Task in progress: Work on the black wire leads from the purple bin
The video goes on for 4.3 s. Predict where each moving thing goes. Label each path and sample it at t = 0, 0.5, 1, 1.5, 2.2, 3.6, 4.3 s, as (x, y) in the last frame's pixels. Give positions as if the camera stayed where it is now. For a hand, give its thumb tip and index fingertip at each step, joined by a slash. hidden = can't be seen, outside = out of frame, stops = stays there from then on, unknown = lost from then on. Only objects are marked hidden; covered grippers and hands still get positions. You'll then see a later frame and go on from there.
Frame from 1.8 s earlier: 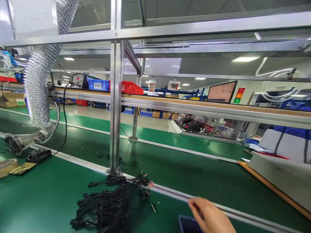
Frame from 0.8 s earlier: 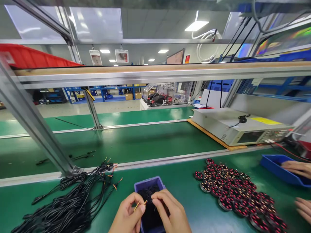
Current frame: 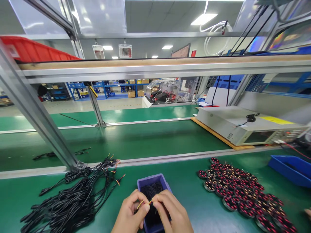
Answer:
black cable with stripped wire ends: (140, 206) (139, 209) (141, 212) (141, 213) (139, 212) (139, 213) (144, 208)
left hand: (150, 199)/(148, 208) (151, 203)/(149, 211) (153, 209)/(152, 215) (152, 208)/(151, 215) (152, 205)/(151, 211) (153, 206)/(153, 213) (148, 205)/(150, 204)
right hand: (159, 198)/(153, 204) (160, 196)/(158, 193) (160, 201)/(156, 199) (159, 201)/(155, 202) (161, 199)/(155, 196) (161, 199)/(158, 206) (157, 205)/(151, 206)

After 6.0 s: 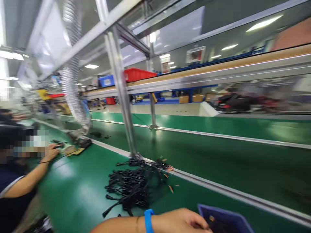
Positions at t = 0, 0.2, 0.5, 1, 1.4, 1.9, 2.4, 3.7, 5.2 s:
black cable with stripped wire ends: hidden (207, 228) (202, 228) (203, 229) (202, 229) (206, 231) (207, 231) outside (170, 141)

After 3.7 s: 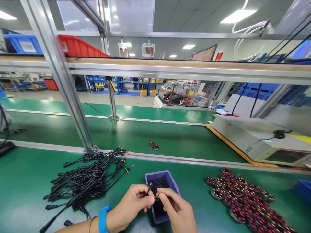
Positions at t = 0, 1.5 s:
black cable with stripped wire ends: (149, 192) (125, 127)
left hand: (158, 197)/(152, 202) (134, 101)/(135, 106)

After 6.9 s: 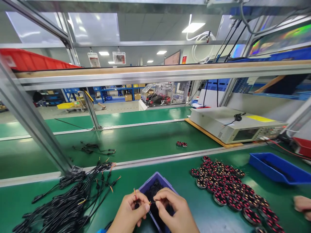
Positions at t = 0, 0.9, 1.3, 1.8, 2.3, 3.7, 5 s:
black cable with stripped wire ends: (137, 203) (136, 203) (138, 205) (137, 204) (134, 205) (139, 204) (147, 208)
left hand: (151, 201)/(149, 205) (150, 199)/(148, 205) (151, 202)/(149, 209) (150, 201)/(149, 207) (149, 206)/(146, 208) (149, 206)/(149, 198) (150, 200)/(152, 209)
right hand: (158, 200)/(155, 205) (154, 198)/(153, 202) (155, 197)/(153, 200) (156, 197)/(150, 198) (161, 198)/(149, 196) (150, 204)/(148, 205) (163, 195)/(156, 202)

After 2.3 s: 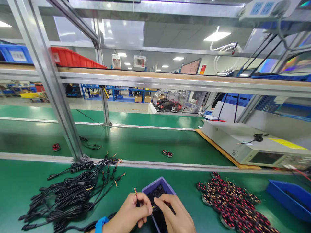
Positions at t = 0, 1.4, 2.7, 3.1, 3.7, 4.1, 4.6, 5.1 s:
black cable with stripped wire ends: (138, 203) (142, 204) (150, 209) (151, 211) (151, 215) (151, 215) (150, 215) (150, 219)
left hand: (152, 208)/(149, 209) (152, 208)/(152, 200) (155, 202)/(154, 212) (156, 204)/(152, 214) (157, 207)/(153, 218) (156, 208)/(153, 217) (155, 205)/(150, 214) (157, 212)/(151, 221)
right hand: (165, 203)/(154, 199) (154, 206)/(151, 207) (168, 200)/(161, 205) (165, 204)/(158, 209) (165, 204)/(158, 210) (162, 205)/(154, 209) (158, 210)/(157, 211) (169, 205)/(163, 209)

